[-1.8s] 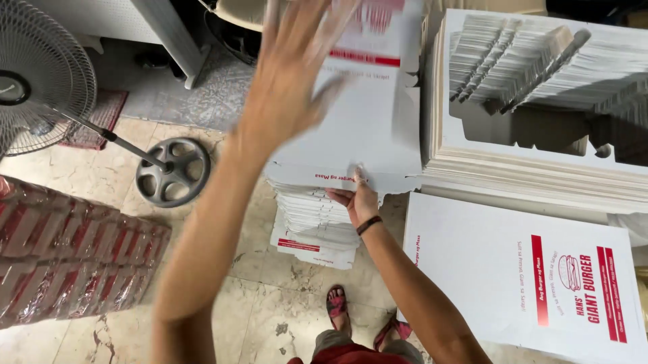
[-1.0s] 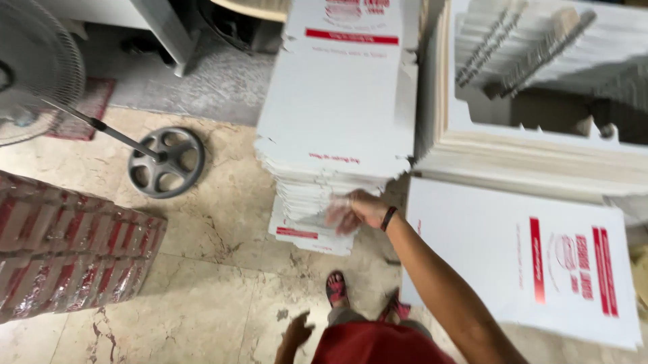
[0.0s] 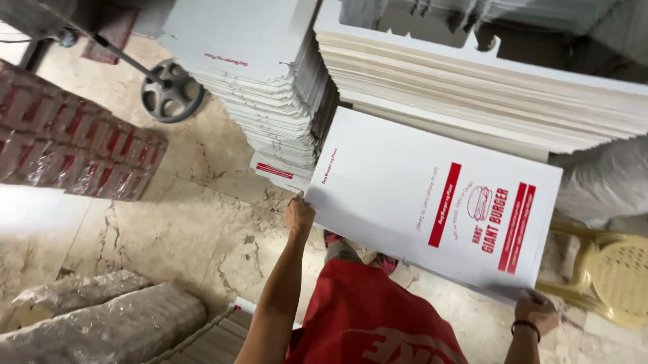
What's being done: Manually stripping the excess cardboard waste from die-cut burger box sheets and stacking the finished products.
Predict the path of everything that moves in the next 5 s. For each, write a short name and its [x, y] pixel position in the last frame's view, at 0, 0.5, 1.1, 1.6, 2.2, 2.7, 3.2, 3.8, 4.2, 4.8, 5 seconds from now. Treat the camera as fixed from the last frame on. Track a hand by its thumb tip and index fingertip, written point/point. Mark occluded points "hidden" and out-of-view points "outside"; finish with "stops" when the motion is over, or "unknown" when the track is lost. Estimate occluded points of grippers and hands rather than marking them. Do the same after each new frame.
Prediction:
printed die-cut burger box sheets: [430, 202] [434, 204] [427, 188] [443, 164] [442, 155] [464, 167] [538, 194] [542, 193] [633, 176] [538, 171] [566, 161]
left hand: [305, 207]/[304, 195] [315, 208]/[313, 199] [314, 205]/[313, 204] [319, 198]/[311, 193] [307, 197]/[314, 192] [352, 227]/[357, 222] [352, 231]/[354, 226] [499, 251]/[482, 211] [493, 254]/[500, 205] [487, 265]/[500, 219] [484, 262]/[501, 216]

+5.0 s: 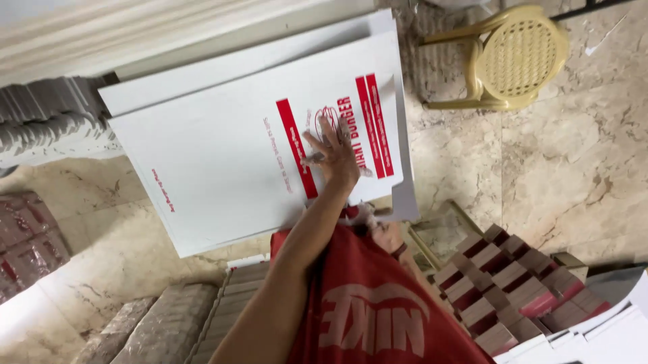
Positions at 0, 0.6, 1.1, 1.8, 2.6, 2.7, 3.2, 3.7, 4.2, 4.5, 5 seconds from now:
printed die-cut burger box sheets: [258, 147] [261, 150] [256, 157] [264, 153] [260, 147] [262, 143] [273, 135] [264, 140] [270, 131] [269, 129] [265, 138]
left hand: [352, 172]/[343, 118] [336, 83]/[331, 50] [342, 136]/[361, 99] [333, 133]/[353, 99] [305, 179]/[327, 157] [278, 205]/[310, 187] [277, 204]/[311, 192] [309, 206]/[321, 187] [289, 193]/[313, 181] stops
right hand: [371, 212]/[366, 212] [394, 121]/[395, 148] [374, 91]/[384, 116] [348, 87]/[369, 78] [409, 200]/[405, 195] [332, 207]/[334, 204] [310, 204]/[309, 205] [310, 200]/[308, 204] [308, 199]/[313, 200] [314, 194]/[316, 195] [307, 208]/[308, 205]

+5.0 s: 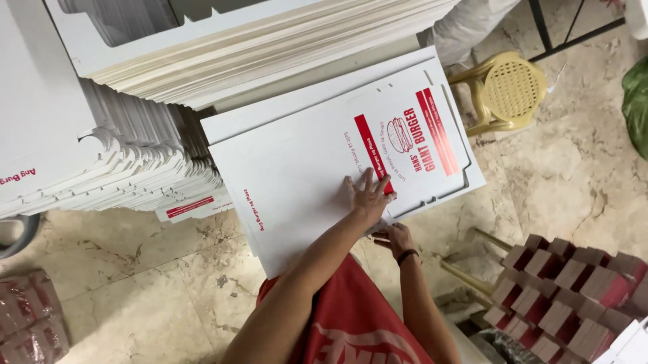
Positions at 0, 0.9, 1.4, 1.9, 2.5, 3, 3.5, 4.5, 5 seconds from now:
printed die-cut burger box sheets: [342, 164] [346, 159] [356, 153] [355, 168] [349, 174] [346, 167] [344, 173] [353, 169] [373, 223]
left hand: [374, 207]/[394, 195] [371, 207]/[390, 192] [360, 218]/[380, 192] [270, 257]/[300, 223] [265, 243]/[298, 220] [265, 233]/[301, 216] [266, 232]/[299, 212] [276, 174]/[279, 142] [291, 288]/[288, 253]
right hand: [384, 226]/[381, 225] [385, 214]/[381, 232] [382, 217]/[379, 248] [346, 251]/[340, 252] [278, 265]/[278, 276] [276, 263]/[277, 273] [272, 263]/[267, 270] [267, 273]/[271, 274] [398, 312]/[391, 305]

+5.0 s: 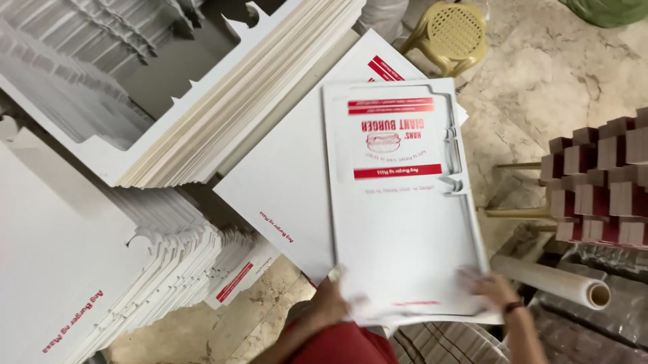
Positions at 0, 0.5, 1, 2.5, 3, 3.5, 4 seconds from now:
printed die-cut burger box sheets: [403, 202] [463, 235] [476, 206] [347, 162] [355, 157] stops
left hand: [362, 296]/[343, 267] [353, 146]/[313, 106] [306, 211]/[299, 222] [443, 140]/[435, 114] [431, 138]/[427, 119] [320, 246]/[286, 267] [318, 273]/[301, 277]
right hand: [473, 271]/[462, 269] [618, 337]/[599, 318] [639, 223]/[634, 212] [453, 134]/[458, 132] [455, 130]/[462, 139] [469, 145]/[456, 160] [402, 194]/[406, 207]

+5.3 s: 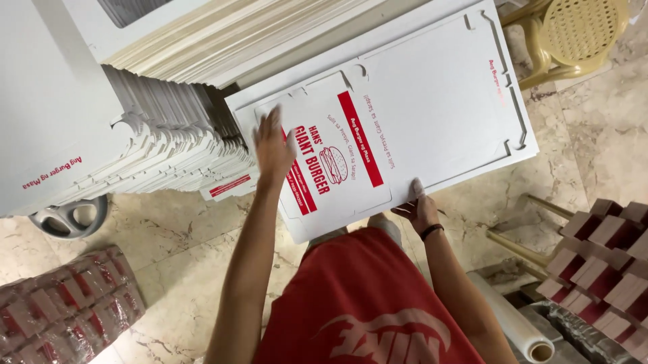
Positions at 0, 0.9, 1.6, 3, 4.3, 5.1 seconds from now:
left hand: [293, 130]/[278, 106] [304, 93]/[306, 83] [314, 94]/[313, 85] [396, 186]/[407, 146] [307, 218]/[288, 222] [290, 230]/[283, 222]
right hand: [418, 179]/[405, 191] [416, 179]/[405, 191] [414, 180]/[404, 192] [409, 183]/[397, 204] [530, 132]/[538, 140] [512, 136]/[518, 128]

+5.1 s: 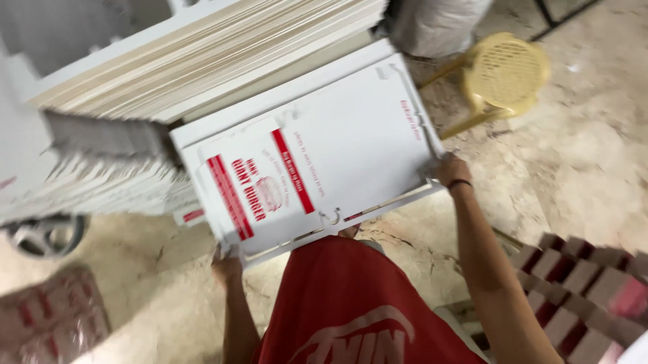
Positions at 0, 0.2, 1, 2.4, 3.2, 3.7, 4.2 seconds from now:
white cardboard waste frame: [339, 229] [345, 225] [340, 228] [205, 44] [232, 39] [217, 28] [223, 35]
left hand: [232, 253]/[228, 246] [230, 249]/[215, 244] [220, 231]/[213, 236] outside [28, 24]/[22, 61] [107, 104]/[96, 59] [104, 98]/[99, 53]
right hand: [432, 171]/[441, 163] [432, 171]/[440, 156] [428, 124]/[439, 123] outside outside outside outside

